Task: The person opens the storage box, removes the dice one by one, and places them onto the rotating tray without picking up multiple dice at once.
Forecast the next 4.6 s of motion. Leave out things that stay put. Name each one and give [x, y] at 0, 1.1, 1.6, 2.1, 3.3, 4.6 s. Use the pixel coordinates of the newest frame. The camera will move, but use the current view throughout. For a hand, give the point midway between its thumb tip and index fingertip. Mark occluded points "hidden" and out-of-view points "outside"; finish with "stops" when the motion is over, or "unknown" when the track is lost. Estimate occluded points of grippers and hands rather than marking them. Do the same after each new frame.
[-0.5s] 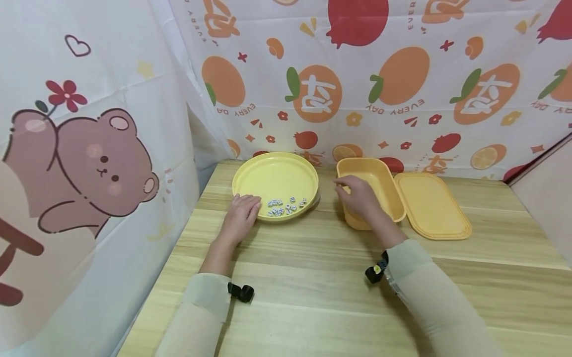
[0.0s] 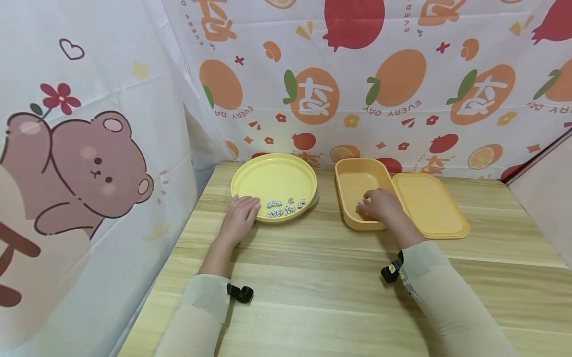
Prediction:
small white die: hidden [336, 181] [296, 194] [285, 199] stops
right hand: [346, 203] [320, 184] [280, 193] [268, 199] [325, 186] [314, 184]

